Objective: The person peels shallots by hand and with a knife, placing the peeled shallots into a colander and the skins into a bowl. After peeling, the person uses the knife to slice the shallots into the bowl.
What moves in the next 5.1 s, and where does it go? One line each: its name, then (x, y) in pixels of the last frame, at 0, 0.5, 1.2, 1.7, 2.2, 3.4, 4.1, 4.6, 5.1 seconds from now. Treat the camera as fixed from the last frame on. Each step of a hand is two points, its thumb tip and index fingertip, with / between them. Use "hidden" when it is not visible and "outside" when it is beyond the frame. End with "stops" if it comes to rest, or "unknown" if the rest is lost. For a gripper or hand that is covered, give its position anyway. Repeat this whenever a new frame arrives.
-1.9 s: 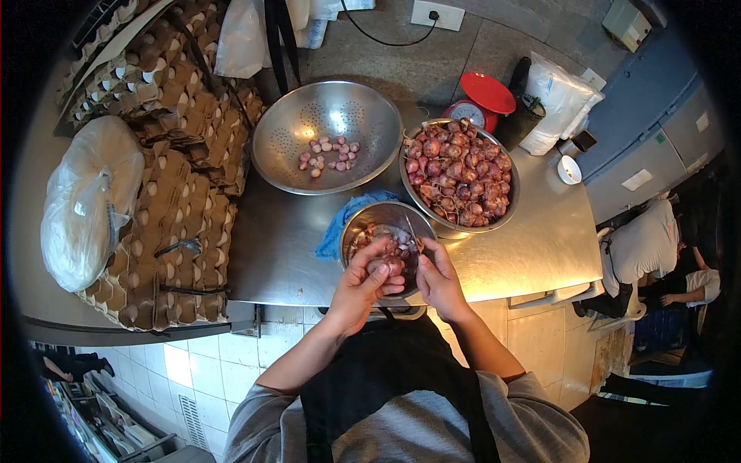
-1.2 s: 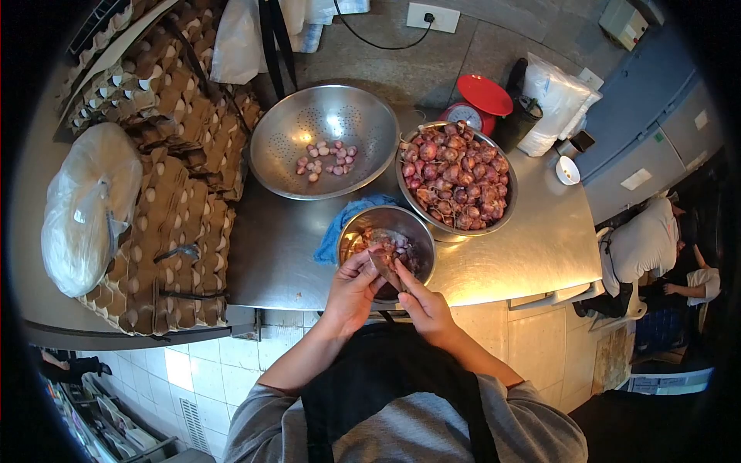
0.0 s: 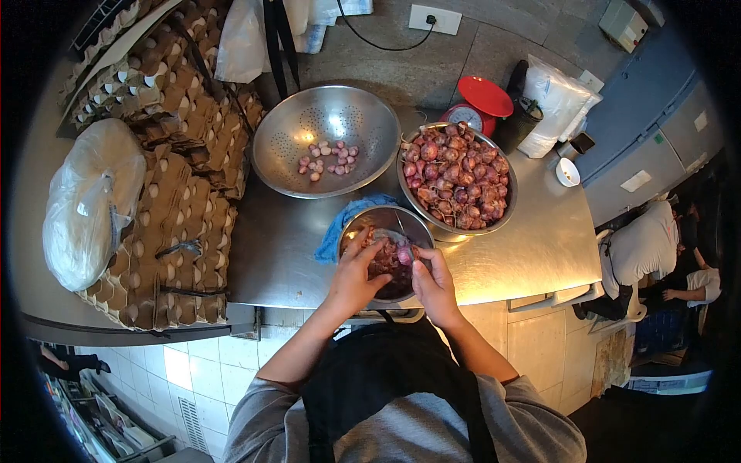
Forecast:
small kitchen knife: (405, 235) (404, 232) (394, 255) (397, 256) (392, 257) (392, 257) (384, 255) (400, 241) (408, 234)
small purple shallot: (404, 255) (390, 263) (374, 261) (385, 261) (359, 261) (381, 265) (378, 262) (385, 264) (384, 261)
right hand: (415, 264)/(412, 257) (421, 262)/(414, 259) (406, 282)/(402, 252) (409, 281)/(401, 257) (406, 284)/(407, 254) (404, 282)/(394, 258) (400, 284)/(399, 253) (413, 272)/(406, 252) (420, 261)/(416, 244)

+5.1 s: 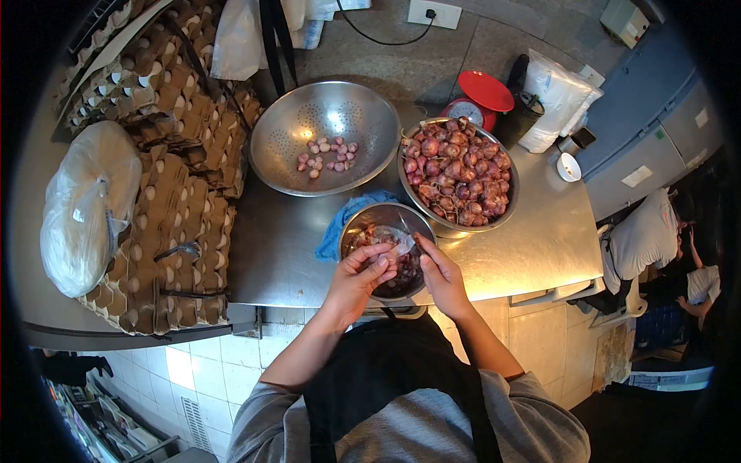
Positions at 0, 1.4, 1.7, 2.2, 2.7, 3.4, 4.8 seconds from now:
small kitchen knife: (410, 231) (413, 252) (402, 258) (414, 258) (431, 247) (393, 265) (409, 232)
small purple shallot: (386, 259) (366, 237) (327, 147) (331, 169) stops
reddish shallot: hidden hidden hidden (429, 145) (430, 142) (386, 244) (394, 252)
left hand: (382, 260)/(388, 247) (371, 235)/(368, 209) (345, 149)/(339, 134) (436, 175)/(432, 161) (434, 151)/(433, 127) (376, 255)/(378, 236) (384, 253)/(393, 239)
right hand: (422, 259)/(418, 242) (423, 277)/(418, 252) (415, 289)/(411, 260) (428, 287)/(419, 271) (441, 274)/(440, 247) (411, 289)/(408, 257) (425, 249)/(420, 256)

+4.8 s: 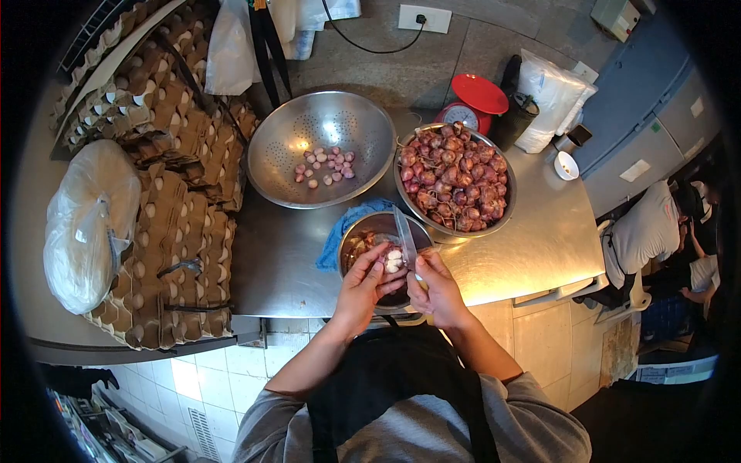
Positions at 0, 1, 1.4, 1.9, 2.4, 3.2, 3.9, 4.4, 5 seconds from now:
small kitchen knife: (406, 242) (395, 248) (374, 254) (378, 259) (416, 235) (401, 246) (399, 257) (391, 259) (383, 264)
reddish shallot: (393, 262) (384, 255) (373, 262) (376, 265) (389, 266) (388, 265) (383, 264) (379, 264) (385, 268)
left hand: (382, 263)/(391, 249) (369, 256)/(370, 245) (374, 263)/(371, 254) (374, 266)/(369, 257) (375, 265)/(379, 255) (382, 272)/(377, 260) (381, 268)/(377, 246) (379, 271)/(376, 249) (395, 282)/(390, 253)
right hand: (423, 257)/(418, 265) (406, 278)/(402, 251) (398, 285)/(396, 252) (399, 286)/(395, 256) (426, 257)/(420, 239) (415, 274)/(408, 255) (415, 283)/(407, 258) (411, 292)/(403, 266) (405, 284)/(403, 255)

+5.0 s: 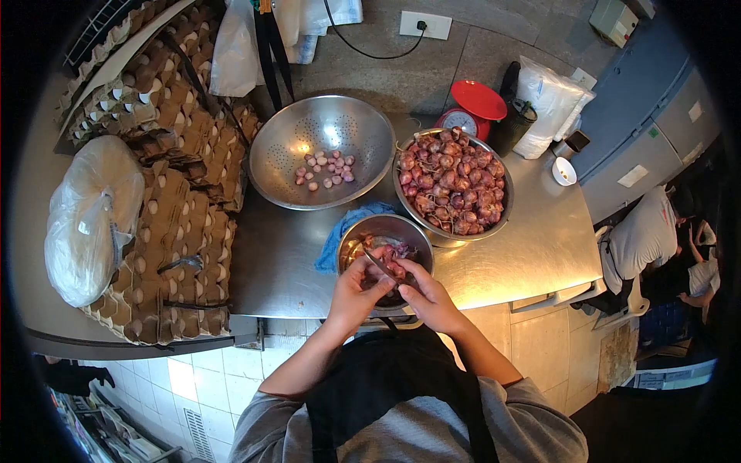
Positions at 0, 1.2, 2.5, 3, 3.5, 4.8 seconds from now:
small kitchen knife: (381, 265) (399, 243) (385, 273) (393, 276) (398, 256) (387, 249)
left hand: (392, 282)/(387, 254) (390, 270)/(389, 260) (376, 278)/(370, 267) (386, 283)/(382, 271) (379, 279)/(382, 261) (380, 269)/(376, 252)
right hand: (402, 284)/(400, 256) (405, 271)/(401, 249) (405, 300)/(394, 269) (402, 290)/(397, 270) (420, 275)/(403, 273) (404, 283)/(399, 256)

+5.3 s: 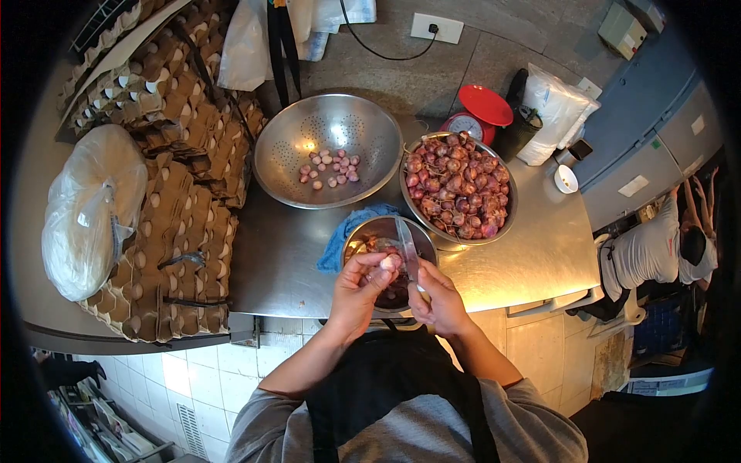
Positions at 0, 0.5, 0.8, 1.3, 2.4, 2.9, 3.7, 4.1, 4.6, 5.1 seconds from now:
small kitchen knife: (409, 251) (388, 250) (412, 245) (393, 255) (391, 275) (402, 243) (389, 267) (397, 252) (402, 254) (398, 258)
right hand: (421, 273)/(404, 257) (408, 283)/(409, 252) (420, 270)/(412, 250) (411, 285)/(398, 262) (410, 293)/(408, 257) (420, 274)/(412, 251) (407, 293)/(405, 261) (416, 286)/(407, 263) stops

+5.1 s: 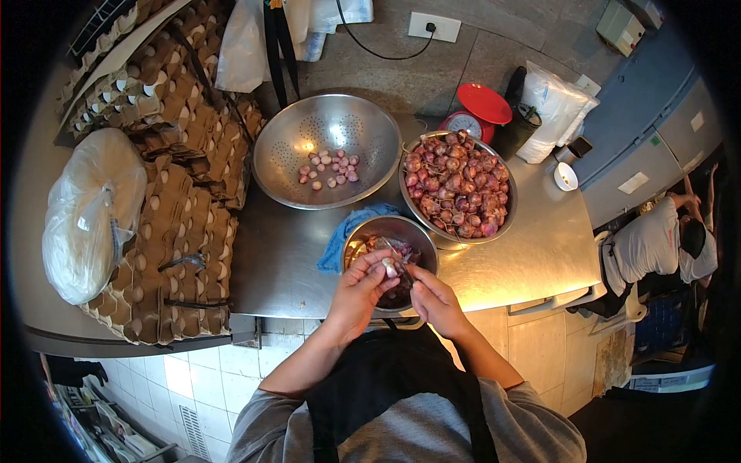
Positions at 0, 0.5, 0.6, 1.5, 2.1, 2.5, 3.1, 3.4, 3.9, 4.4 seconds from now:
small kitchen knife: (398, 258) (399, 254) (392, 260) (418, 242) (429, 247) (442, 248) (412, 265) (447, 253) (459, 254) (451, 255)
reddish shallot: (389, 269) (390, 264) (387, 267) (379, 249) hidden hidden hidden hidden hidden hidden
shallot clove: hidden hidden hidden hidden (399, 269) (406, 271) (397, 266) (386, 256) (426, 257) (420, 264)
left hand: (383, 268)/(388, 253) (380, 263)/(391, 249) (380, 264)/(392, 251) (364, 247)/(378, 235) (396, 276)/(406, 268) (403, 276)/(406, 266) (396, 259)/(401, 254) (382, 248)/(383, 240) (432, 261)/(428, 247) (426, 267)/(428, 255)
right hand: (416, 285)/(403, 268) (416, 286)/(411, 258) (410, 289)/(406, 259) (428, 268)/(424, 241) (437, 268)/(426, 253) (450, 271)/(438, 257) (421, 289)/(416, 264) (459, 285)/(452, 254) (475, 280)/(462, 256) (467, 280)/(454, 253)

